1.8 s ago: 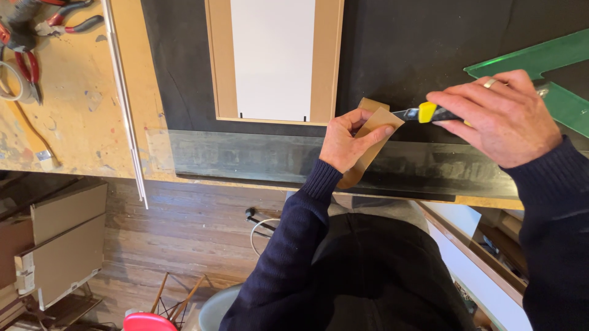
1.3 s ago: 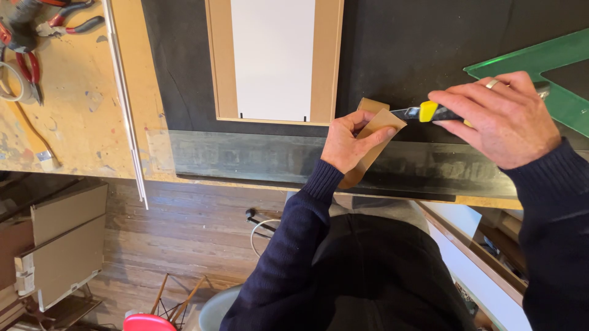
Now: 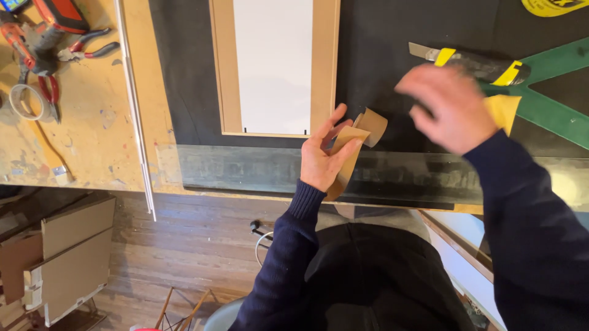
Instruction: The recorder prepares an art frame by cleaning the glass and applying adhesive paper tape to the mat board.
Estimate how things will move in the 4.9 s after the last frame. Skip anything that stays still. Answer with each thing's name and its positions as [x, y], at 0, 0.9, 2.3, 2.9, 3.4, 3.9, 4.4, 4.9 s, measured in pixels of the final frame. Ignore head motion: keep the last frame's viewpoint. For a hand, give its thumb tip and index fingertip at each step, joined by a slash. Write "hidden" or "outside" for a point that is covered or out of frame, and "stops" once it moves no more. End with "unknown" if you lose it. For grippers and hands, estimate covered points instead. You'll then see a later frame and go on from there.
brown paper tape strip: [346, 164] [355, 194] outside outside outside outside [269, 321] [270, 197]
left hand: [358, 139]/[342, 107] [340, 142]/[356, 125] [184, 278]/[168, 282] [192, 329]/outside outside outside [207, 243]/[200, 241] [220, 187]/[215, 187]
right hand: [415, 113]/[404, 89] [385, 152]/[388, 143] outside outside/[266, 328] outside outside outside [335, 186]/[337, 173]

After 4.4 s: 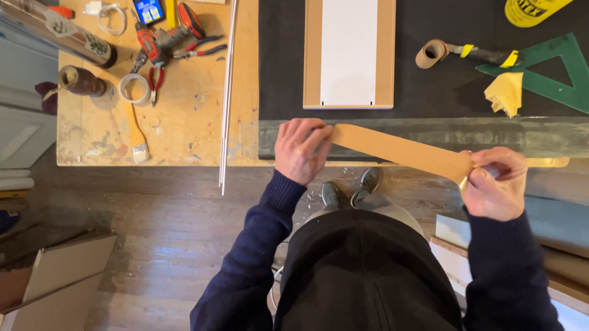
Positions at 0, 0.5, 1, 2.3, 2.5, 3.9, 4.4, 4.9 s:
brown paper tape strip: [403, 153] [352, 141] [366, 123] [366, 123] [366, 123] [366, 123] [366, 123] [331, 142]
foam brush with wooden handle: hidden hidden hidden outside outside [548, 117] [327, 135] [308, 128]
yellow plastic tub: [534, 9] [534, 9] [534, 9] [540, 1] [537, 2] [511, 25] hidden hidden
left hand: [330, 138]/[328, 132] [304, 144]/[304, 139] [417, 87]/[403, 55] [533, 35]/outside [531, 35]/outside [344, 201]/[341, 200] [297, 153]/[290, 145] [297, 146]/[294, 141]
right hand: [481, 175]/[481, 168] [396, 142]/[395, 135] [539, 54]/[536, 52] outside outside [566, 160]/[561, 155] [370, 155]/[377, 151] [337, 152]/[344, 146]

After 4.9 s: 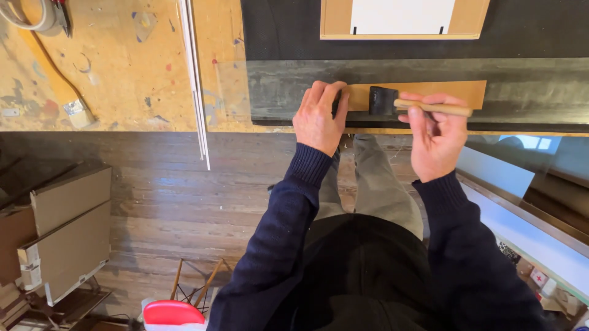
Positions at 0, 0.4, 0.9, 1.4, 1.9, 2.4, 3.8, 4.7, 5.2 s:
brown paper tape strip: [412, 94] [409, 94] [419, 94] [428, 97] [419, 96] [421, 98] [390, 100] [401, 100] [419, 104]
foam brush with wooden handle: [416, 105] [402, 101] [448, 102] [532, 106] [396, 105] [489, 109] [398, 107] [382, 107] [435, 60]
left hand: [345, 93]/[341, 85] [344, 96]/[342, 90] [346, 97]/[348, 88] [351, 100]/[354, 89] [344, 101]/[347, 91] [348, 100]/[351, 90] [463, 149]/[442, 124] [460, 136]/[456, 105] [444, 129]/[448, 105]
right hand: [414, 108]/[428, 98] [400, 102]/[413, 94] [445, 102]/[461, 96] [529, 105]/[539, 97] [389, 107]/[403, 97] [484, 110]/[503, 103] [396, 120]/[400, 106] [380, 116]/[385, 102] [438, 67]/[438, 57]

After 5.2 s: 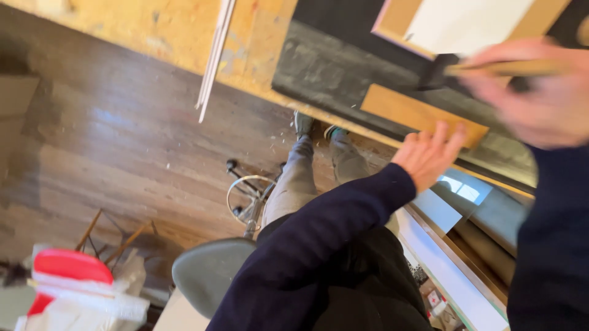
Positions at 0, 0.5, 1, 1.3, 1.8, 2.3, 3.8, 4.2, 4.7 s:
brown paper tape strip: [423, 116] [431, 114] [458, 127] [460, 128] [436, 118] [442, 103] [447, 47] stops
left hand: [442, 146]/[456, 123] [442, 136]/[468, 109] [453, 143]/[478, 115] [454, 141]/[472, 111] [400, 132]/[401, 91] [358, 103]/[370, 65] [382, 26]/outside stops

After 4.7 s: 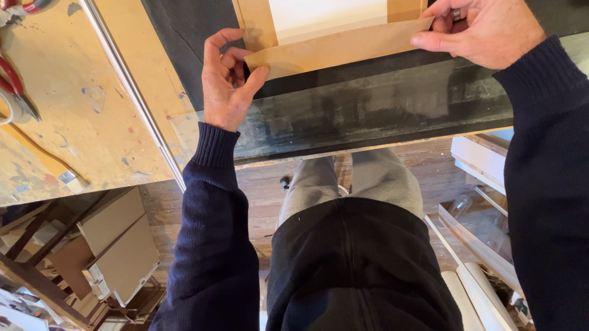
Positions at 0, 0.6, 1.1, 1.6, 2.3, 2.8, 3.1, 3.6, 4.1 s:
brown paper tape strip: [338, 48] [338, 48] [336, 48] [338, 39] [336, 41] [339, 51] [351, 49] stops
right hand: [418, 41]/[426, 29] [418, 40]/[423, 28] [417, 43]/[424, 28] [435, 41]/[458, 6] [436, 32]/[460, 5] [424, 51]/[450, 18] [448, 46]/[463, 30] [454, 45]/[468, 26] [453, 48]/[466, 28]

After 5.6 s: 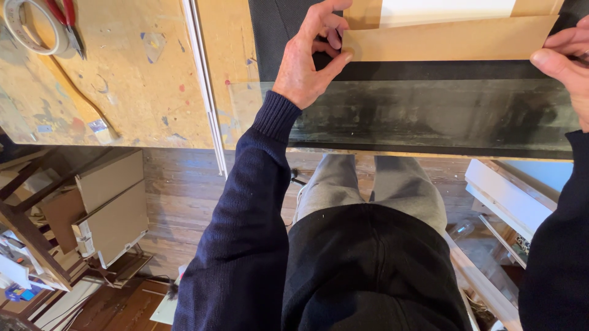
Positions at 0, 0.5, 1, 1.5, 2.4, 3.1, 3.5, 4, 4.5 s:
brown paper tape strip: [447, 41] [447, 41] [446, 42] [447, 45] [429, 47] [435, 47] [434, 49] [439, 59] [439, 59]
left hand: [349, 55]/[344, 4] [346, 57]/[343, 6] [342, 57]/[329, 17] [343, 58]/[335, 26] [333, 58]/[328, 30] [374, 106]/[370, 58] [371, 103]/[378, 59] [330, 191]/[332, 183] [327, 169]/[340, 160]
right hand: [541, 60]/[550, 46] [541, 59]/[554, 40] [540, 63]/[552, 51] [539, 63]/[548, 47] [560, 54]/outside [394, 110]/[392, 82] [401, 108]/[398, 82] [537, 191]/[528, 186] [472, 187]/[483, 167]

